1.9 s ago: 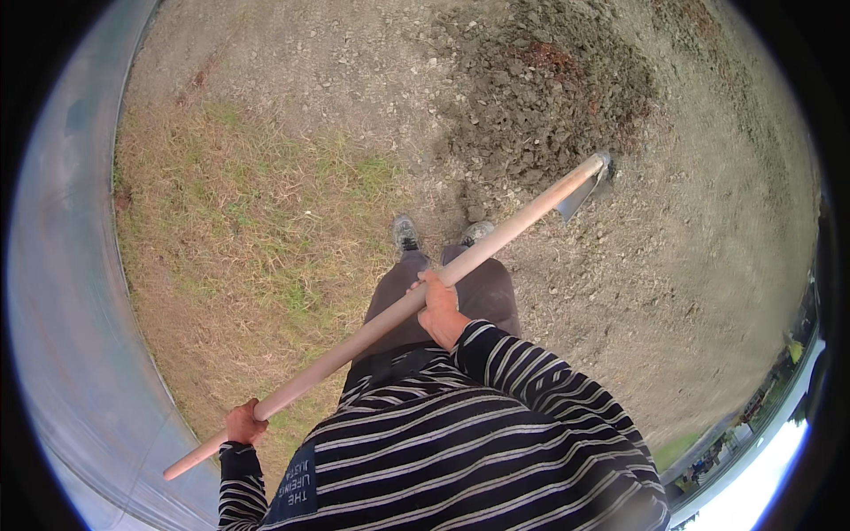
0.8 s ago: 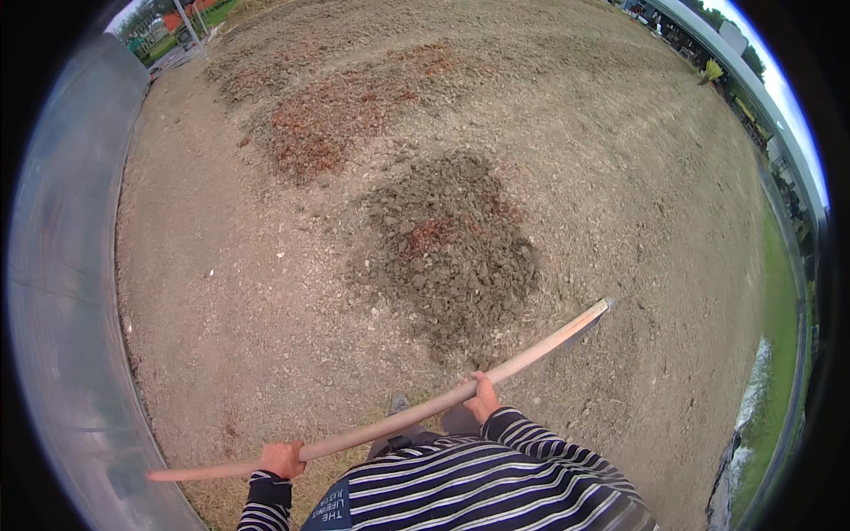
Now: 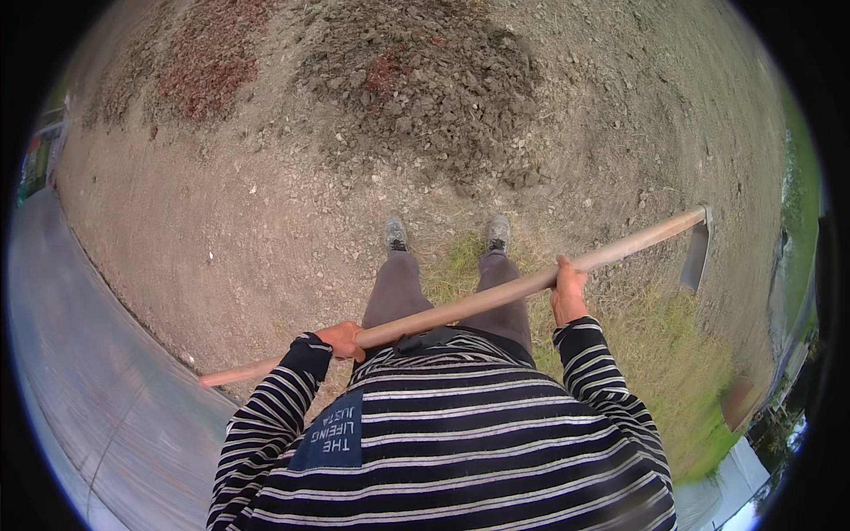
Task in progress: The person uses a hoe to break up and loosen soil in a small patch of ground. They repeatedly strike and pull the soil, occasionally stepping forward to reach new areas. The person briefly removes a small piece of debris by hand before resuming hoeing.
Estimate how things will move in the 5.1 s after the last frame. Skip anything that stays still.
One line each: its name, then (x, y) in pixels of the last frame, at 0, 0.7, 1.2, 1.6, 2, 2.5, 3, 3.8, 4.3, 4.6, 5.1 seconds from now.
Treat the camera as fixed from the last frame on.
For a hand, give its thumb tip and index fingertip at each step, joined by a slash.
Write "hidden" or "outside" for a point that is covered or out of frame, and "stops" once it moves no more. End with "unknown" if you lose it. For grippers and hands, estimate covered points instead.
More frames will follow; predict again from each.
long wooden-handled hoe: (478, 303) (444, 277) (438, 265) (427, 227) (472, 130) (422, 233) (331, 249) (268, 118) (322, 228) (337, 239) (369, 253)
left hand: (360, 359)/(360, 351) (312, 369)/(306, 357) (312, 351)/(307, 335) (246, 311)/(247, 285) unknown
right hand: (558, 255)/(565, 260) (489, 236)/(486, 241) (504, 210)/(502, 215) (493, 184)/(492, 193) (507, 111)/(504, 124) (505, 181)/(506, 191) (440, 208)/(439, 217) (365, 106)/(361, 119) (412, 191)/(413, 200) (440, 203)/(441, 213) (458, 206)/(460, 216)

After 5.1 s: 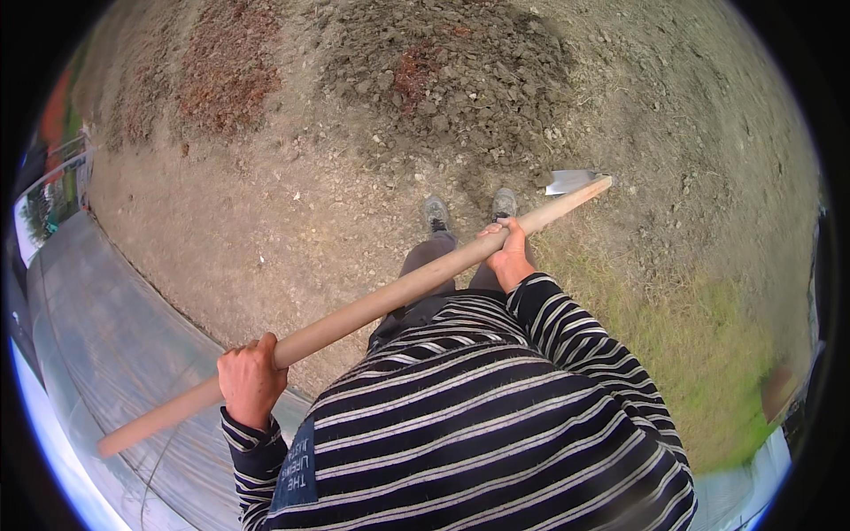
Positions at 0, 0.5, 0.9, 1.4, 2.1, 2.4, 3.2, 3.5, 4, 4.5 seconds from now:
long wooden-handled hoe: (417, 281) (381, 293) (370, 276) (319, 277) (438, 279) (427, 267) (521, 143) (526, 143) (488, 194) (486, 190)
left hand: (278, 357)/(270, 353) (266, 352)/(262, 348) (259, 329)/(256, 325) (198, 337)/(192, 330) (334, 370)/(333, 360) (325, 398)/(319, 391) (430, 253)/(425, 247) (447, 300)/(438, 285) (386, 353)/(379, 342) (381, 314)/(375, 305)
right hand: (501, 218)/(504, 227) (487, 220)/(487, 229) (482, 212)/(481, 220) (455, 199)/(455, 210) (460, 231)/(469, 230) (428, 244)/(434, 247) (546, 94)/(549, 98) (544, 90)/(548, 96) (489, 156)/(494, 160) (504, 135)/(522, 137)

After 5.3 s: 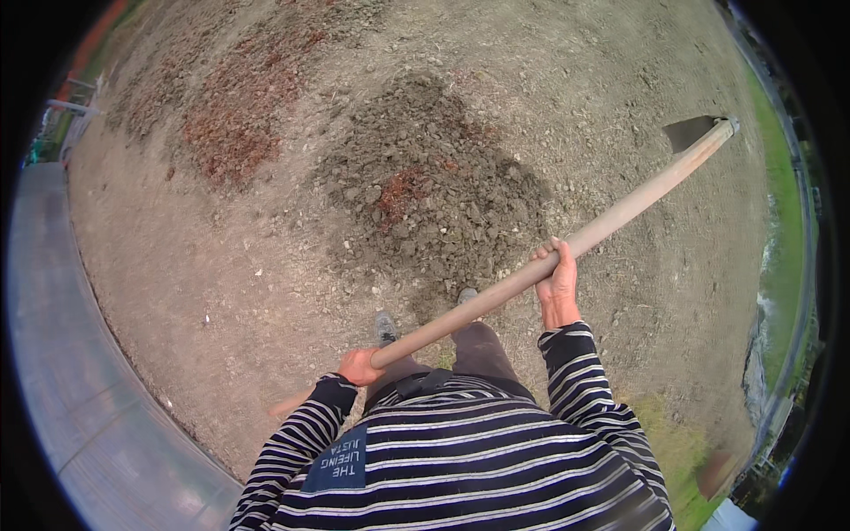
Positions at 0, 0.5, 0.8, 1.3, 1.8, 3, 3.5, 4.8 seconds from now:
long wooden-handled hoe: (511, 285) (467, 276) (446, 278) (433, 342) (455, 336) (471, 340) (463, 304) (369, 370)
left hand: (386, 373)/(383, 360) (389, 380)/(382, 370) (373, 392)/(357, 378) (342, 450)/(332, 444) (342, 421)/(339, 412) (362, 402)/(359, 390) (336, 316)/(348, 300) (240, 501)/(232, 492)
right hand: (553, 240)/(552, 246) (483, 237)/(490, 242) (476, 218)/(478, 223) (459, 288)/(461, 293) (489, 289)/(495, 291) (517, 297)/(514, 303) (530, 282)/(529, 291) (369, 350)/(381, 354)

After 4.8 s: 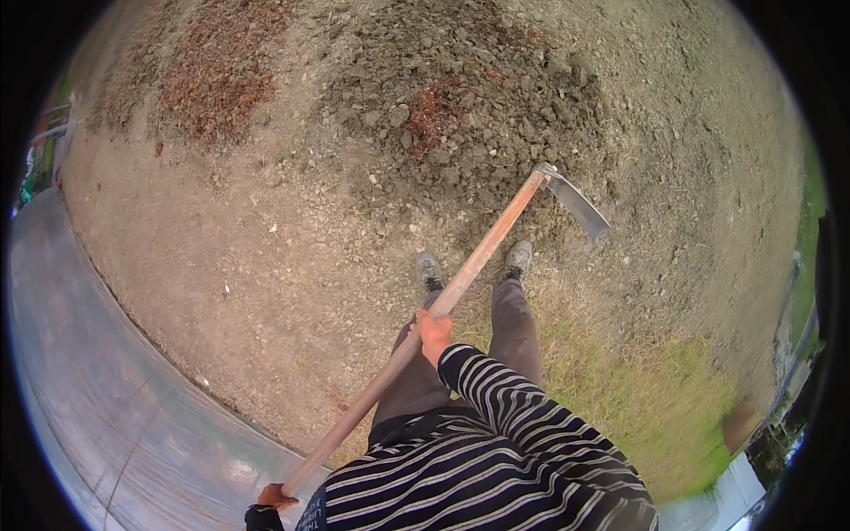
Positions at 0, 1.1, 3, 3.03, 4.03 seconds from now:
long wooden-handled hoe: (420, 335) (554, 288) (625, 342) (626, 343) (632, 336)
left hand: (292, 500)/(282, 489) (442, 474)/(434, 464) (605, 484)/(590, 484) (607, 483)/(592, 484) (584, 441)/(577, 434)
right hand: (420, 313)/(434, 314) (573, 255)/(574, 258) (605, 222)/(605, 224) (606, 220)/(605, 223) (643, 234)/(644, 235)

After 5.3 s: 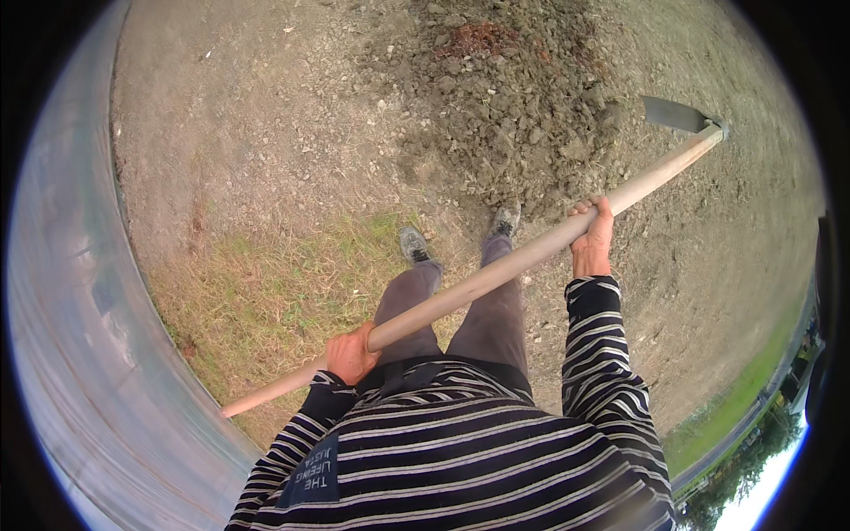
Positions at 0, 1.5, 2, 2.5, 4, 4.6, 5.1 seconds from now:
long wooden-handled hoe: (511, 265) (503, 278) (488, 280) (445, 297) (577, 163) (552, 229) (570, 225)
left hand: (375, 350)/(370, 337) (380, 371)/(374, 363) (343, 424)/(334, 417) (335, 454)/(333, 444) (468, 225)/(462, 203) (380, 324)/(379, 307) (443, 275)/(442, 260)
right hand: (591, 195)/(587, 200) (559, 211)/(559, 217) (514, 230)/(514, 238) (446, 271)/(462, 275) (613, 136)/(609, 141) (581, 196)/(579, 203) (618, 191)/(627, 204)

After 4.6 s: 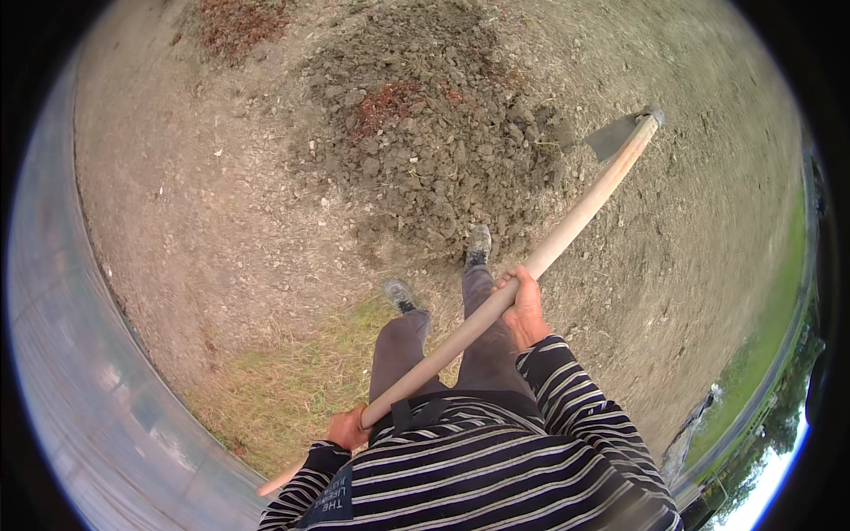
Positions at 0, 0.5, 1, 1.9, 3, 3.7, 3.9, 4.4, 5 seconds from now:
long wooden-handled hoe: (494, 305) (510, 296) (503, 309) (450, 309) (491, 265) (512, 213) (480, 242) (471, 271) (481, 252)
left hand: (373, 424)/(368, 410) (405, 379)/(404, 363) (402, 392)/(396, 377) (316, 450)/(306, 438) (416, 409)/(405, 395) (423, 343)/(414, 328) (427, 389)/(416, 374) (411, 423)/(401, 411) (418, 376)/(409, 361)
right hand: (513, 265)/(514, 269) (554, 239)/(570, 243) (542, 259)/(538, 265) (469, 266)/(468, 273) (501, 217)/(504, 220) (536, 145)/(540, 150) (485, 188)/(490, 192) (475, 224)/(478, 226) (503, 164)/(505, 168)

